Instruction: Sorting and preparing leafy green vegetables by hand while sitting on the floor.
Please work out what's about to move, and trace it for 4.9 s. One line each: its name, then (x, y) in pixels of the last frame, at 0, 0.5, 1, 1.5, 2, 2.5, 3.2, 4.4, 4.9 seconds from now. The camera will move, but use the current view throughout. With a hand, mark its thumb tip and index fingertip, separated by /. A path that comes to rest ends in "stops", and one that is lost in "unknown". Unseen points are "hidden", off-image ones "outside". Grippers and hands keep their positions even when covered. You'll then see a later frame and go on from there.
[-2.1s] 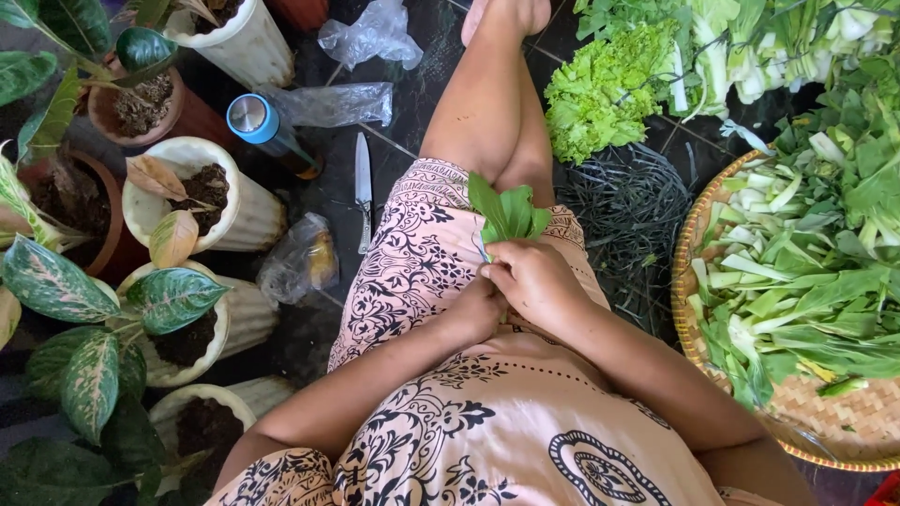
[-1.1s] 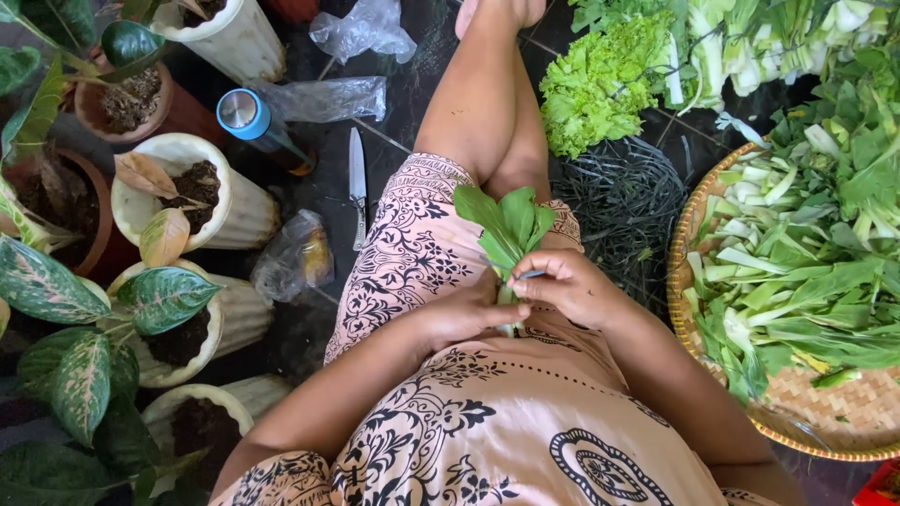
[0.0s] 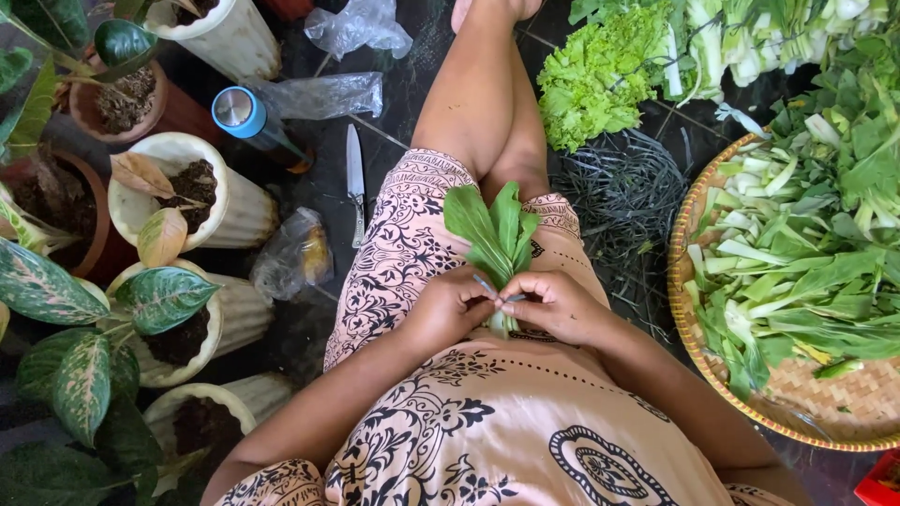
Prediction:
thin dark plastic tie: (498, 295) (502, 305) (510, 312) (513, 304) (508, 294) stops
left hand: (495, 308)/(498, 302) (488, 320)/(490, 317) (500, 318)/(500, 321) (503, 309)/(504, 306) (508, 306)/(508, 304) (504, 302)/(503, 300) (504, 307)/(507, 302) (499, 303)/(503, 293) (500, 302)/(501, 293)
right hand: (505, 309)/(500, 310) (512, 311)/(512, 303) (512, 313)/(512, 308) (518, 310)/(517, 305) (518, 296)/(511, 297) (520, 301)/(519, 296) (510, 308)/(516, 299) (512, 302)/(515, 288) (520, 300)/(522, 306)

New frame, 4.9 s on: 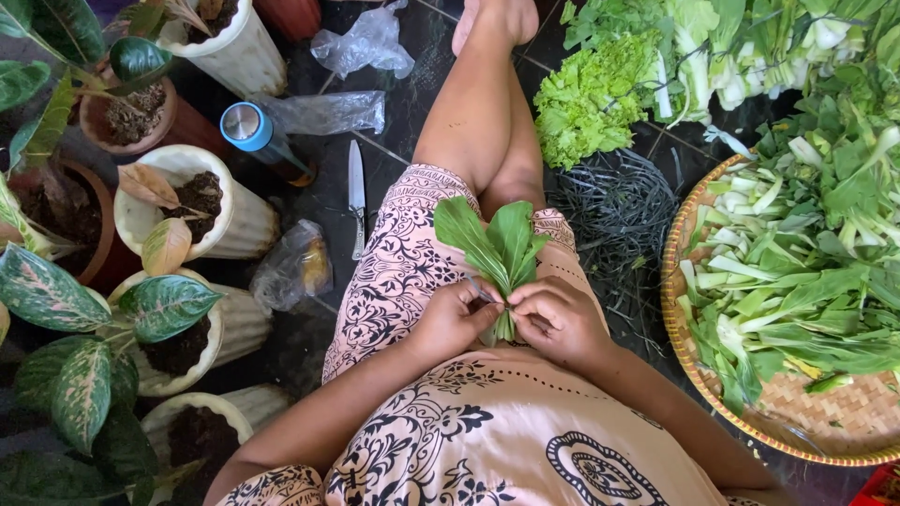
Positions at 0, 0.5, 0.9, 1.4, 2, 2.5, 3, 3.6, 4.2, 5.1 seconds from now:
left hand: (497, 313)/(498, 304) (496, 313)/(497, 305) (499, 315)/(497, 308) (502, 317)/(497, 319) (507, 309)/(500, 300) (499, 301)/(499, 300) (493, 296)/(494, 296) (496, 299)/(498, 291) (485, 299)/(478, 268) (480, 309)/(478, 277)
right hand: (518, 310)/(520, 316) (524, 305)/(512, 286) (513, 306)/(516, 304) (525, 296)/(526, 298) (521, 311)/(517, 309) (518, 289)/(508, 279) (510, 304)/(509, 300) (513, 303)/(509, 307) (507, 298)/(510, 305) (521, 304)/(517, 310)

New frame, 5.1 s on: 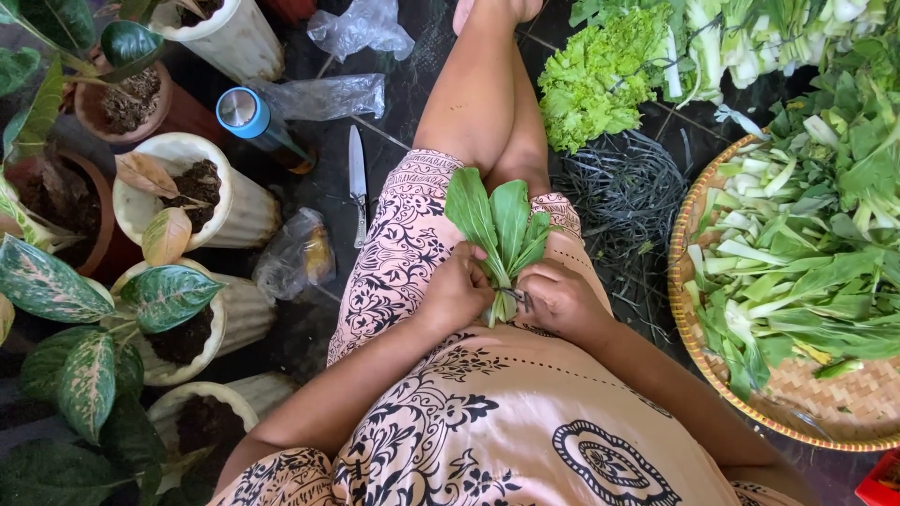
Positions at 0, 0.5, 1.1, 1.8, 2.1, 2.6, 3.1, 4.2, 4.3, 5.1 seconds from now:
small bok choy bunch with fanned leaves: (502, 239) (500, 239) (672, 105) outside outside outside outside hidden hidden hidden
thin dark plastic tie: hidden hidden hidden hidden hidden hidden (635, 163) (555, 239) (559, 242) (499, 264)
left hand: (484, 296)/(481, 263) (486, 283)/(478, 255) (525, 283)/(527, 241) (524, 267)/(528, 236) (526, 268)/(533, 241) (530, 274)/(534, 250) (531, 281)/(531, 260) (488, 253)/(497, 250) (484, 261)/(494, 262) (446, 294)/(448, 282)
right hand: (525, 290)/(522, 296) (516, 289)/(521, 273) (684, 175)/(707, 130) (679, 146)/(669, 149) (674, 167)/(665, 166) (653, 167)/(648, 150) (639, 159)/(636, 160) (627, 242)/(617, 238) (639, 233)/(629, 223) (539, 271)/(541, 276)

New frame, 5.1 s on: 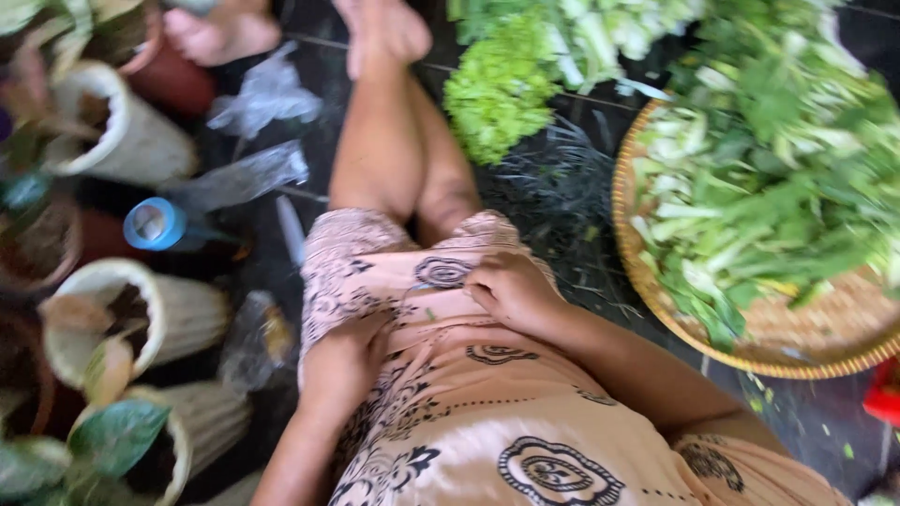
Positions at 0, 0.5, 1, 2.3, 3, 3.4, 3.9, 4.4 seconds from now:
thin dark plastic tie: (429, 291) (415, 305) stops
bok choy bunch with long leaves: hidden hidden (806, 252) (786, 263) outside (798, 262) (802, 255) (594, 170)
left hand: (385, 337)/(386, 324) (364, 367)/(359, 315) (357, 280)/(352, 252) (353, 259)/(350, 250) (350, 261)/(348, 253) (351, 259)/(348, 254) (348, 261)/(347, 252) (333, 280)/(328, 268)
right hand: (469, 286)/(472, 290) (561, 243)/(559, 244) (709, 233)/(723, 247) (707, 272)/(707, 279) outside/(893, 280) (755, 259)/(750, 270) (794, 266)/(795, 261) (575, 239)/(590, 232)

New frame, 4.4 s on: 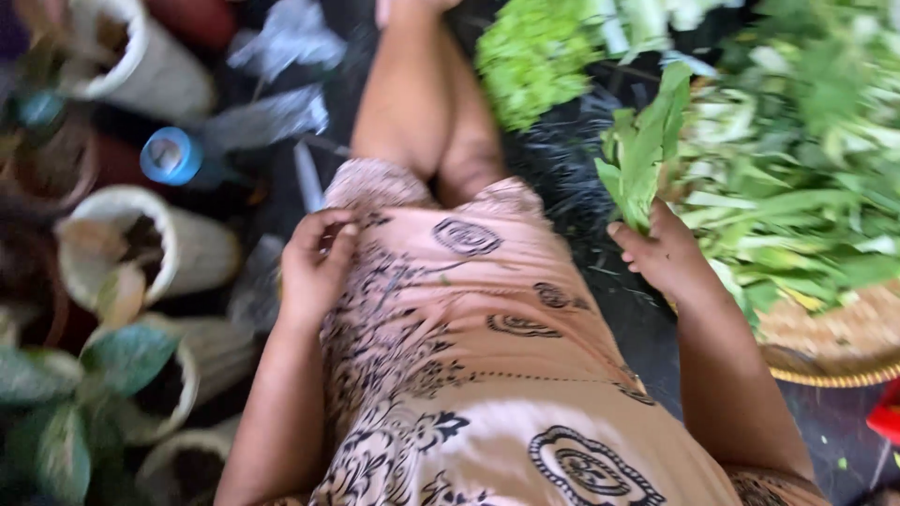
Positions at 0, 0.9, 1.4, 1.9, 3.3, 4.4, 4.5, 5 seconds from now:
thin dark plastic tie: (433, 271) (400, 302) (408, 291) (408, 279) (414, 274) (425, 257) (427, 256) (439, 243)
bok choy bunch with long leaves: (643, 155) (393, 205) stops
left hand: (357, 234)/(354, 221) (378, 311)/(364, 308) (377, 291)/(368, 299) (378, 283)/(371, 288) (388, 282)/(385, 276) (393, 270)/(397, 265) (409, 268)/(410, 261) (422, 261)/(415, 249)
right hand: (611, 225)/(626, 220) (413, 280)/(431, 247) (450, 278)/(442, 245) (444, 270)/(443, 249) (438, 273)/(432, 263) (445, 252)/(438, 251) (433, 260)/(429, 259) (438, 252)/(433, 258)

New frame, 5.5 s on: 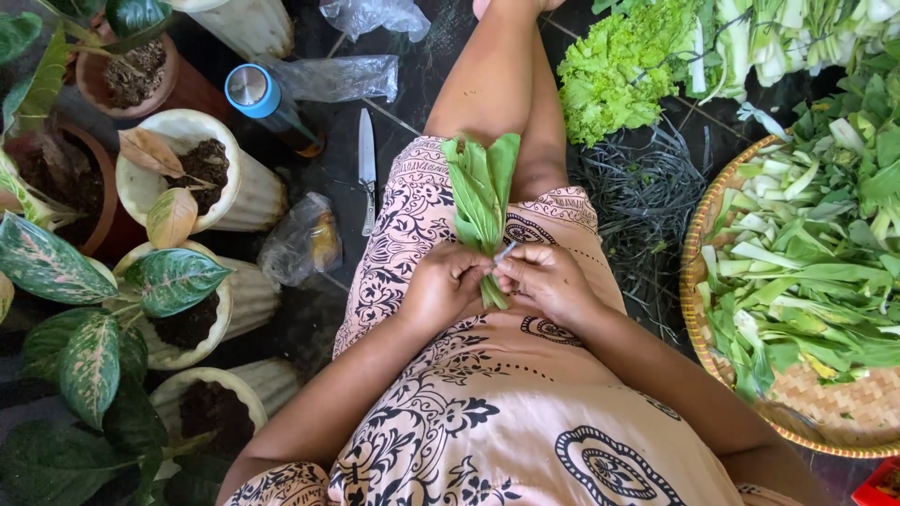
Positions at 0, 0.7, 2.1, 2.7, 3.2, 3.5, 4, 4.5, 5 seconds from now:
thin dark plastic tie: (501, 256) (498, 265) (500, 277) (496, 294) (497, 296) (509, 278) (505, 271) stops
bok choy bunch with long leaves: (482, 211) (483, 214) (491, 220) (503, 220) (500, 224) (490, 232) (488, 228) stops
left hand: (489, 268)/(490, 265) (493, 270)/(497, 266) (497, 280)/(503, 276) (496, 283)/(503, 281) (498, 281)/(500, 282) (496, 280)/(500, 276) (491, 276)/(495, 272) stops
right hand: (500, 262)/(497, 266) (507, 281)/(499, 279) (512, 237)/(521, 225) (513, 228)/(514, 219) (502, 248)/(501, 234) (501, 273)/(525, 272) (508, 259)/(517, 274) (514, 271)/(522, 255) (504, 294)/(507, 285)

